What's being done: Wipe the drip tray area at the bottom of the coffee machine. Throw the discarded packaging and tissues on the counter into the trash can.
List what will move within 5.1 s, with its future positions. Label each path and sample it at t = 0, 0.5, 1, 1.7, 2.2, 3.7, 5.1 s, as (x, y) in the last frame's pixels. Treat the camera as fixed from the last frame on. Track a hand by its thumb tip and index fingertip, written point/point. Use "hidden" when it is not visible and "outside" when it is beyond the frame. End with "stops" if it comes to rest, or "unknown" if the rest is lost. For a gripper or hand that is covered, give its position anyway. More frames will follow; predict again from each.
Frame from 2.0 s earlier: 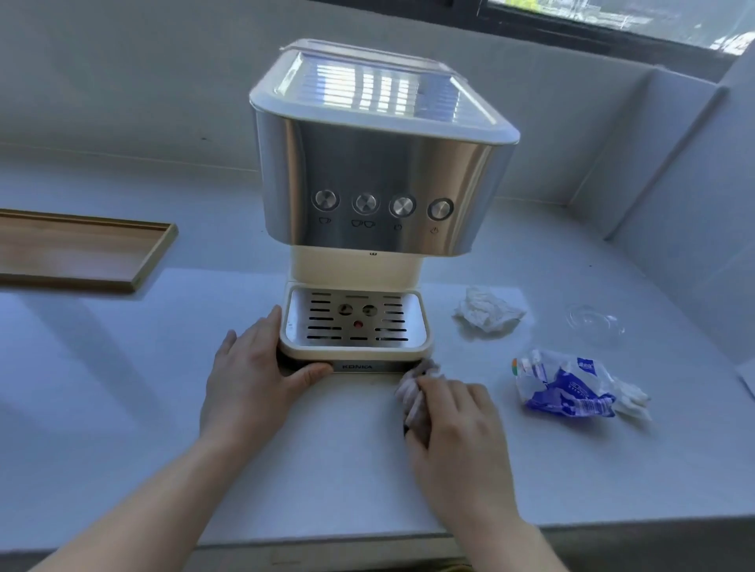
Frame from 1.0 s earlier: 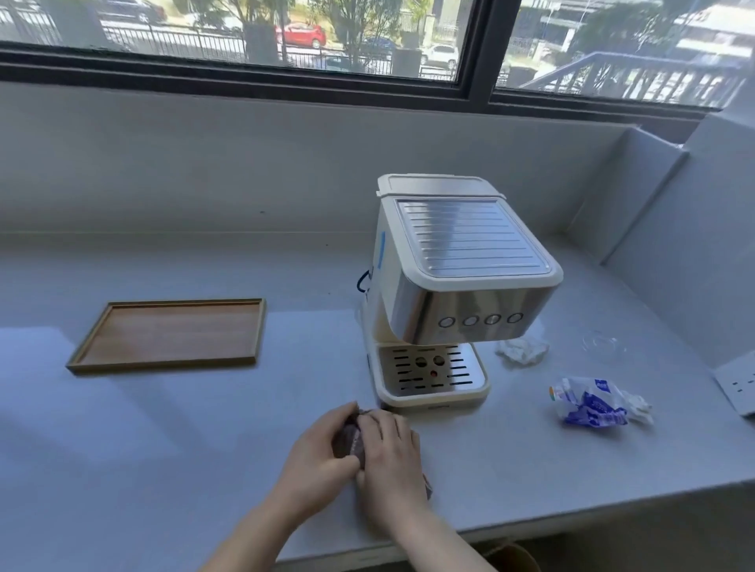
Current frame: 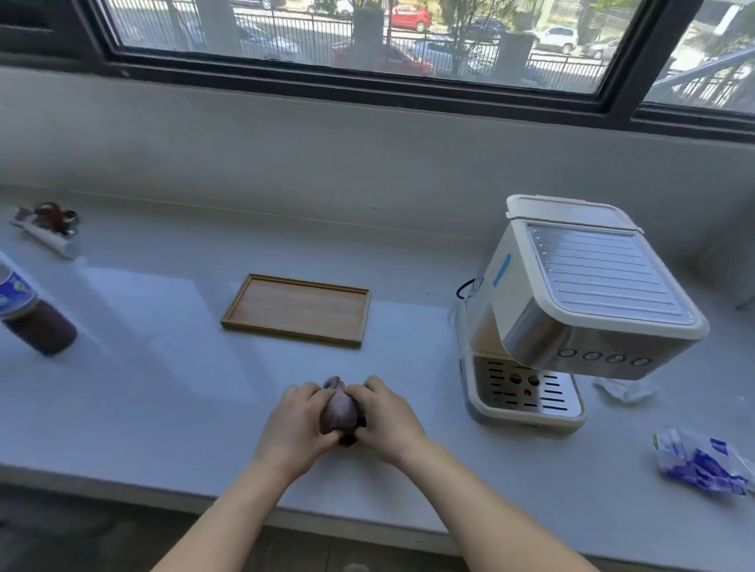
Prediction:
blue and white packaging: (702, 462) (702, 462) (702, 462) (702, 462) (702, 462) (673, 471) outside
left hand: (345, 429)/(336, 398) (335, 433)/(327, 400) (349, 410)/(342, 372) (434, 451)/(435, 404) (635, 521)/(621, 473) (683, 479)/(687, 469) outside
right hand: (356, 427)/(343, 397) (359, 430)/(348, 404) (373, 412)/(376, 389) (492, 480)/(498, 438) (708, 556)/(702, 503) outside outside

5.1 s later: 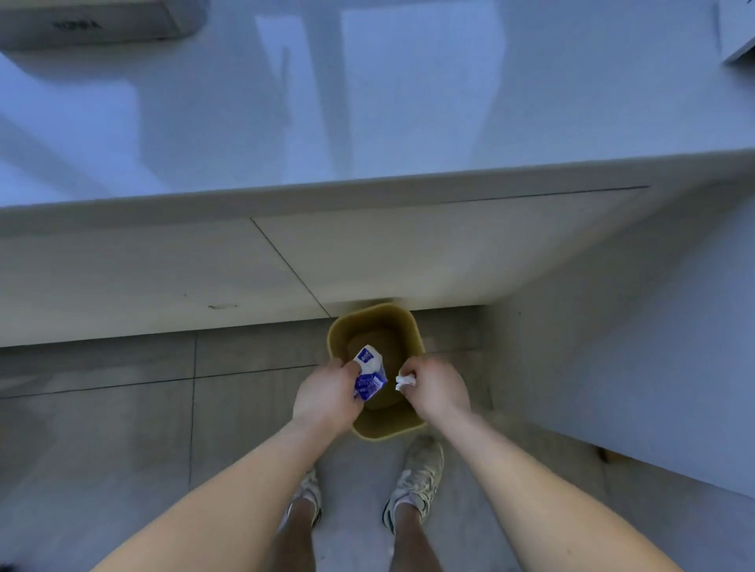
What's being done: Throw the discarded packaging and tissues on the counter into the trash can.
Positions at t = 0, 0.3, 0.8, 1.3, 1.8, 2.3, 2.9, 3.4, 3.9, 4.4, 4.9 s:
blue and white packaging: (369, 373) (378, 376) (381, 359) stops
small white tissue wad: (405, 381) (402, 383) (395, 355) hidden hidden hidden hidden hidden hidden hidden hidden
large crumpled white tissue: outside outside outside outside outside outside outside (354, 1) (362, 29) (337, 115) (348, 275)
clear plastic lid: outside outside outside outside outside outside outside outside outside (484, 29) (406, 286)
left hand: (361, 391)/(359, 370) (370, 389)/(369, 364) (369, 383)/(371, 353) (361, 394)/(363, 357) (324, 288)/(326, 196) (286, 44)/outside outside outside outside (270, 76)/(297, 61) (289, 295)/(304, 278)
right hand: (402, 379)/(399, 369) (398, 381)/(397, 377) (399, 382)/(399, 362) (406, 383)/(405, 355) (496, 266)/(498, 213) (542, 58)/(531, 25) outside outside outside (462, 55)/outside (363, 325)/(413, 203)

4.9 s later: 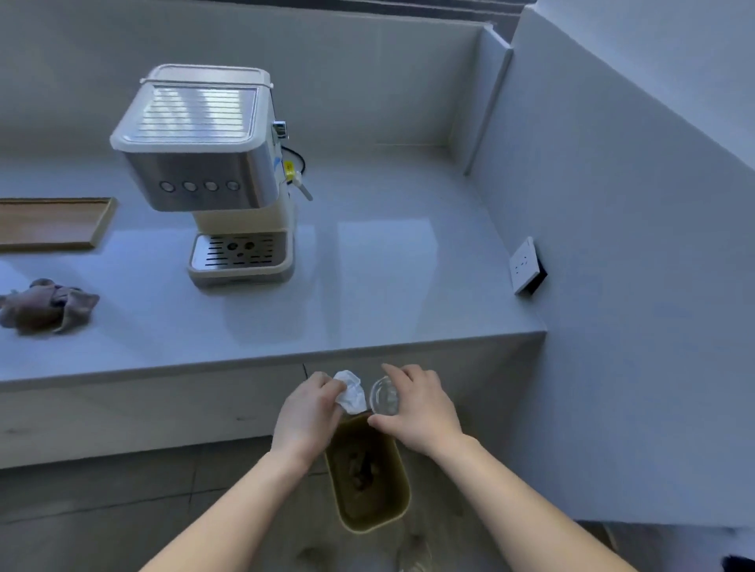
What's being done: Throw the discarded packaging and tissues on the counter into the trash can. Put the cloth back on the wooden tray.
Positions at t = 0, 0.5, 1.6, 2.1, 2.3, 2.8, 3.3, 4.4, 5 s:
large crumpled white tissue: (350, 392) (343, 464) (350, 467) (346, 458) (346, 458) (346, 458) (346, 458) hidden hidden
clear plastic lid: (385, 396) (374, 467) (372, 470) hidden hidden hidden hidden hidden hidden
left hand: (335, 401)/(341, 394) (334, 460)/(337, 445) (354, 465)/(356, 450) (350, 467)/(352, 448) (347, 464)/(350, 443) (319, 445)/(315, 412) (216, 429)/(209, 388) outside (27, 326)/(31, 275)
right hand: (368, 413)/(386, 361) (364, 486)/(374, 440) (367, 491)/(374, 448) (370, 464)/(374, 443) (375, 454)/(378, 432) (375, 441)/(369, 406) (318, 407)/(307, 366) (55, 323)/(60, 291) (44, 322)/(37, 277)

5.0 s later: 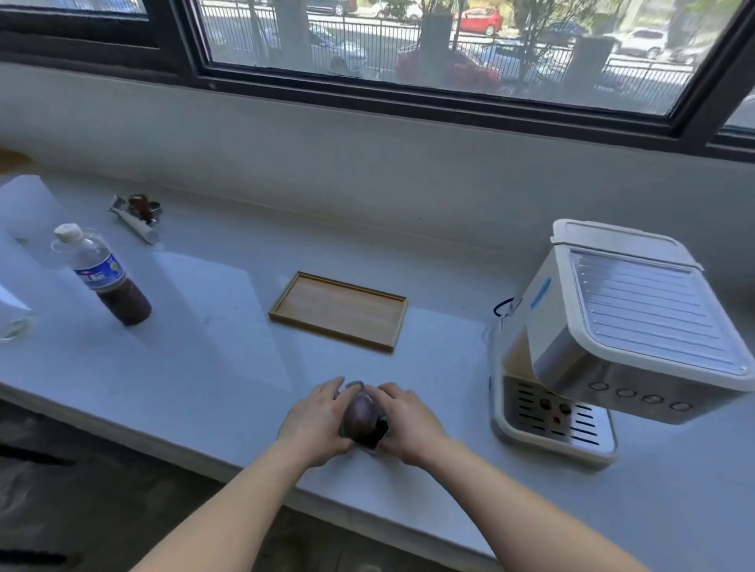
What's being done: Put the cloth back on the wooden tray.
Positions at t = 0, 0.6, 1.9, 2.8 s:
gray-purple cloth: (363, 419) (357, 406) (353, 305) (352, 310)
left hand: (351, 437)/(359, 380) (340, 406)/(358, 375) (341, 304)/(354, 283) (334, 313)/(352, 286)
right hand: (369, 441)/(366, 385) (358, 414)/(360, 393) (359, 309)/(357, 291) (365, 317)/(360, 292)

